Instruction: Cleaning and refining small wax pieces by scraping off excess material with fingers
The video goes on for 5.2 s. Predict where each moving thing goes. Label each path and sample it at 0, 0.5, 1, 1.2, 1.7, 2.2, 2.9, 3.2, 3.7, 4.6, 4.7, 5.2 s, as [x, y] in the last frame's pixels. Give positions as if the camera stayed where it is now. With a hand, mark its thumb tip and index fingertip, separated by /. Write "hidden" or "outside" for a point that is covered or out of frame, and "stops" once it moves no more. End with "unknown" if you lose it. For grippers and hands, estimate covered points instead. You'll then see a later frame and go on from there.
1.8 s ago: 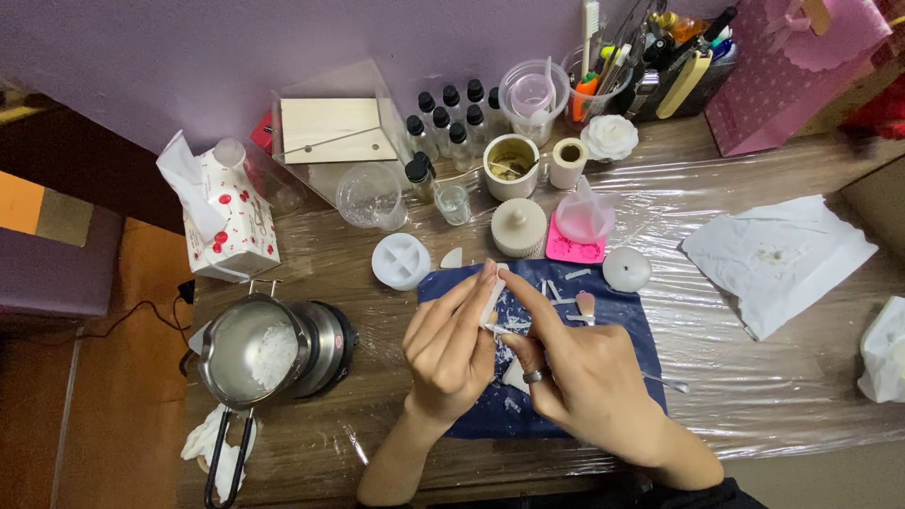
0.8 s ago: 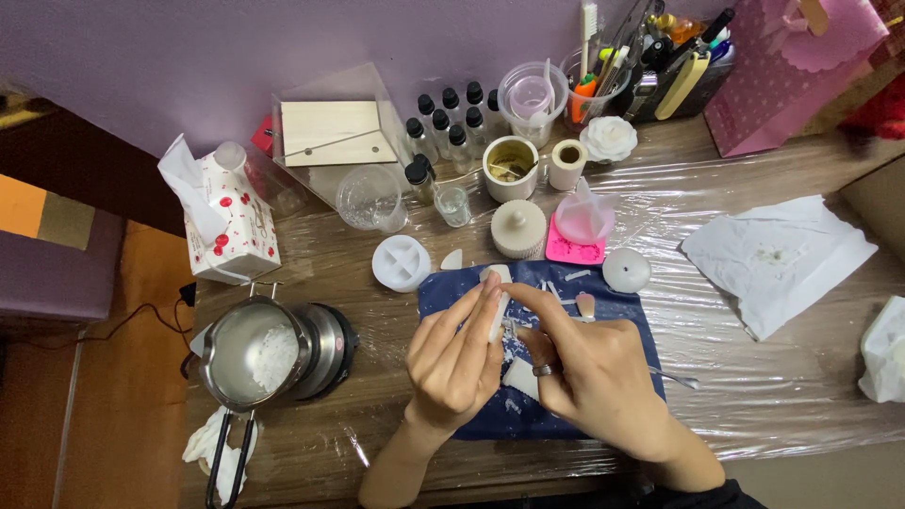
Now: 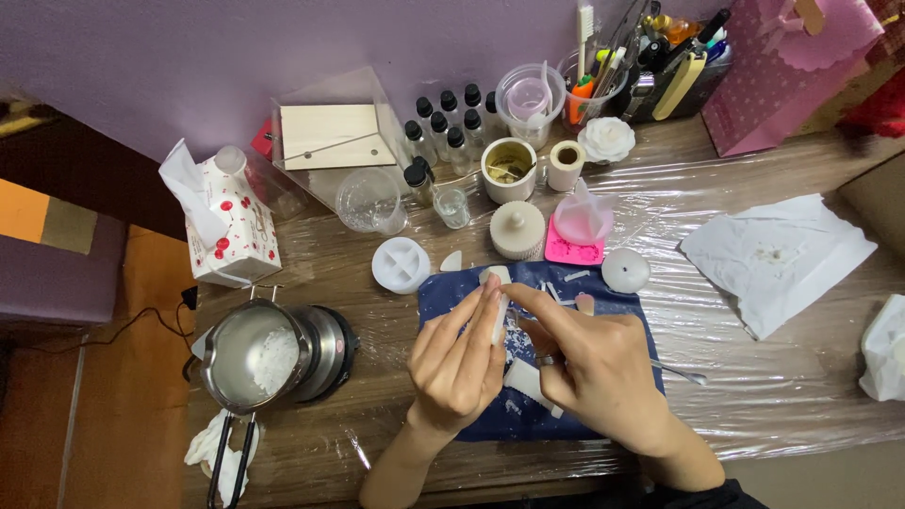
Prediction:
small white wax slab: [501, 320] [502, 323] [477, 306] [487, 306] [502, 319] [505, 320] [486, 313] [470, 303] [478, 309] [453, 292] [469, 300] [484, 311]
thin metal spatula tool: [679, 372] [679, 369] [678, 369] [674, 375] [685, 369] [688, 364] [684, 369] [672, 356] [669, 355] hidden hidden hidden
left hand: [498, 322]/[496, 293] [501, 328]/[497, 296] [473, 316]/[489, 302] [486, 317]/[494, 284] [498, 328]/[508, 294] [502, 330]/[505, 293] [482, 321]/[495, 293] [472, 306]/[483, 298] [490, 318]/[488, 307] [456, 299]/[450, 278] [471, 310]/[463, 287] [453, 318]/[476, 293]
right hand: [567, 362]/[507, 292] [567, 348]/[506, 291] [574, 366]/[509, 293] [530, 338]/[508, 279] [573, 358]/[515, 298] [573, 342]/[515, 289] [583, 345]/[529, 267] [539, 327]/[510, 282] [564, 356]/[507, 305] [517, 340]/[493, 285] [512, 332]/[492, 279] [501, 345]/[495, 280]

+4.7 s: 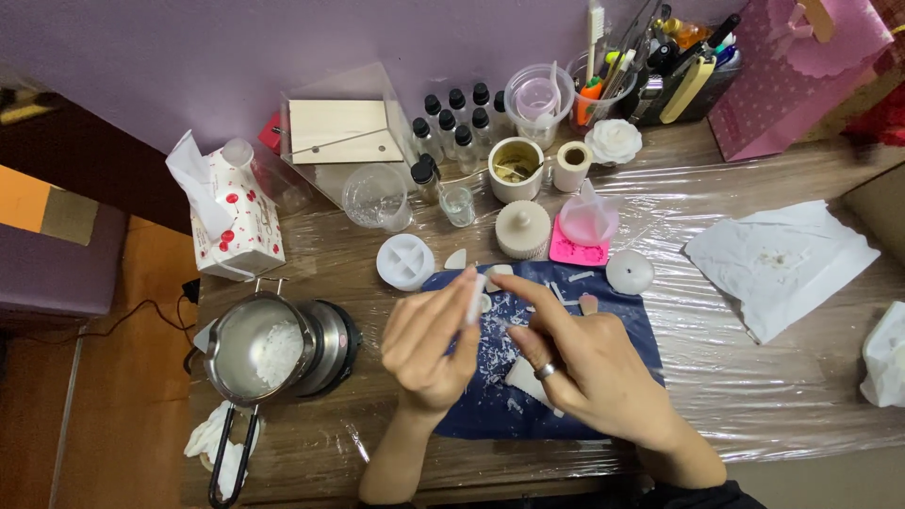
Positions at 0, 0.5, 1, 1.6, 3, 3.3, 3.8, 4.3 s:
small white wax slab: [475, 300] [490, 311] [481, 320] [487, 327] [498, 383] [501, 386] [514, 369] [507, 321]
thin metal spatula tool: hidden hidden [658, 348] [653, 343] [643, 332] [642, 329] hidden hidden
thin white wax sliver: hidden hidden hidden hidden hidden hidden [538, 351] [583, 277]
left hand: [478, 310]/[470, 287] [459, 317]/[483, 294] [474, 323]/[486, 304] [480, 325]/[498, 304] [494, 382]/[510, 380] [497, 385]/[506, 388] [516, 366]/[518, 384] [507, 321]/[520, 313]
right hand: [517, 333]/[498, 279] [506, 346]/[501, 281] [522, 358]/[492, 297] [519, 358]/[497, 290] [560, 395]/[481, 341] [565, 399]/[482, 344] [560, 359]/[497, 324] [583, 290]/[550, 251]

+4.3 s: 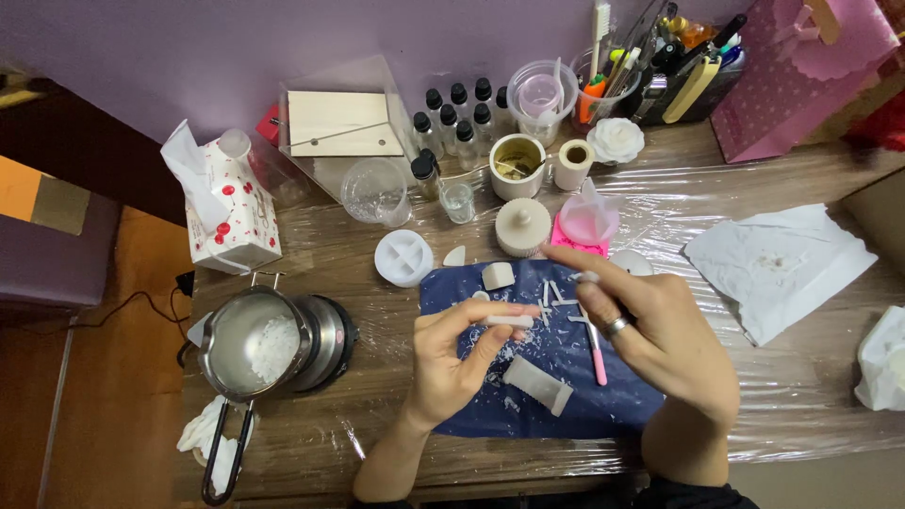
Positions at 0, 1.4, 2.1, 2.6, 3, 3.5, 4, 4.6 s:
small white wax slab: [509, 321] [510, 307] [511, 313] [499, 294] [507, 299] [510, 304] [513, 306] [500, 307]
thin white wax sliver: [585, 277] [565, 289] stops
left hand: [509, 322]/[523, 313] [494, 320]/[506, 293] [505, 326]/[508, 300] [496, 309]/[502, 281] [489, 314]/[502, 285] [496, 318]/[508, 292] stops
right hand: [586, 290]/[553, 251] [534, 342]/[527, 284] [581, 347]/[521, 289] [528, 329]/[521, 265] [521, 333]/[520, 271] [535, 346]/[523, 276] [562, 361]/[523, 283] [582, 349]/[527, 279]

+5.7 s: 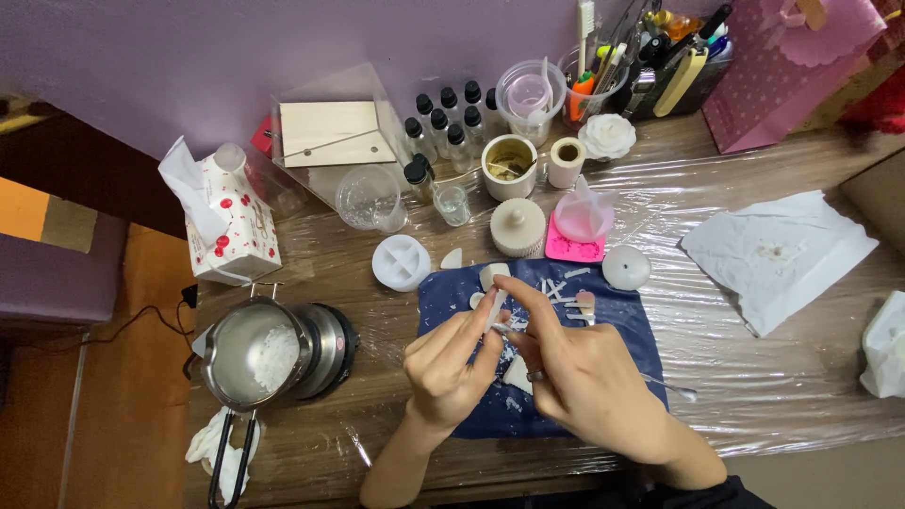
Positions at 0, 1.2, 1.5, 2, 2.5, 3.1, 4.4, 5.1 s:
thin metal spatula tool: [669, 386] [668, 381] [666, 382] [667, 362] [667, 361] [661, 371] [663, 382] [671, 397]
right hand: [529, 348]/[504, 278] [519, 342]/[507, 278] [524, 349]/[505, 281] [541, 346]/[503, 286] [565, 350]/[504, 289] [530, 345]/[505, 272] [537, 355]/[502, 279] [521, 351]/[509, 286]

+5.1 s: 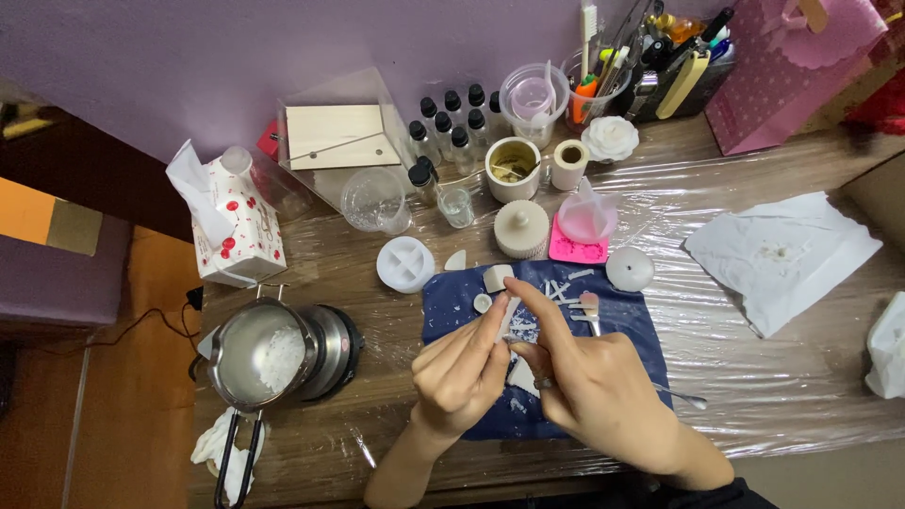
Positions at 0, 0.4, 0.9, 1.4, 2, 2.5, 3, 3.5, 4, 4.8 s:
small white wax slab: [509, 315] [510, 314] [515, 320] [516, 323] [516, 324] [487, 301] [467, 308] [475, 320] [479, 317] [481, 313]
thin metal spatula tool: [679, 396] [677, 393] [689, 392] [690, 382] [689, 380] [507, 301] hidden hidden hidden hidden
left hand: [492, 329]/[500, 301] [502, 335]/[504, 300] [507, 335]/[507, 309] [511, 334]/[508, 309] [512, 336]/[510, 311] [487, 306]/[482, 288] [466, 302]/[472, 292] [466, 321]/[473, 304] stops
right hand: [528, 351]/[515, 285] [527, 348]/[515, 280] [550, 359]/[519, 292] [566, 364]/[521, 299] [579, 366]/[521, 298] [513, 309]/[494, 278] [503, 322]/[495, 298] [496, 326]/[470, 290] [500, 321]/[478, 289] [503, 316]/[479, 287]

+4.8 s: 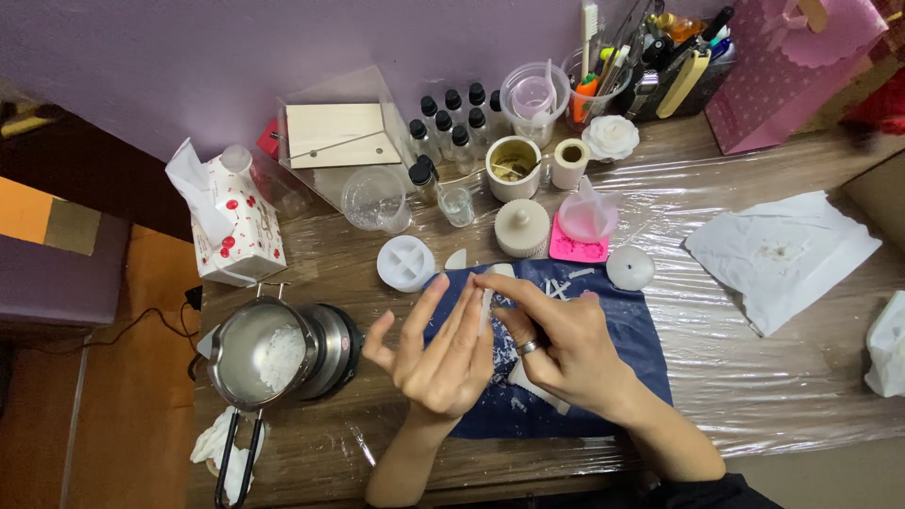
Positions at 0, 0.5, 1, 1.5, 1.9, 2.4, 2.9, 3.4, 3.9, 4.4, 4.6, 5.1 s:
small white wax slab: [485, 310] [476, 307] [479, 306] [469, 306] [473, 306] [490, 300] [442, 297] [482, 283] [487, 291] [492, 301] [494, 301] [487, 310]
thin metal spatula tool: hidden hidden hidden hidden hidden hidden hidden [651, 359] [660, 353] [661, 353] [662, 349] [677, 358]
left hand: [476, 314]/[482, 297] [475, 302]/[482, 295] [472, 304]/[482, 294] [463, 303]/[478, 296] [466, 306]/[476, 293] [482, 305]/[486, 289] [440, 301]/[447, 293] [468, 296]/[480, 270] [474, 303]/[485, 280] [488, 319]/[485, 285] [489, 318]/[487, 289] [484, 318]/[492, 298]
right hand: [506, 313]/[483, 284] [505, 313]/[481, 283] [508, 312]/[481, 281] [516, 315]/[478, 285] [513, 313]/[478, 282] [514, 297]/[487, 276] [527, 285]/[506, 251] [508, 324]/[502, 255] [512, 326]/[500, 259] [515, 326]/[498, 277] [518, 321]/[500, 278] [545, 303]/[521, 253]

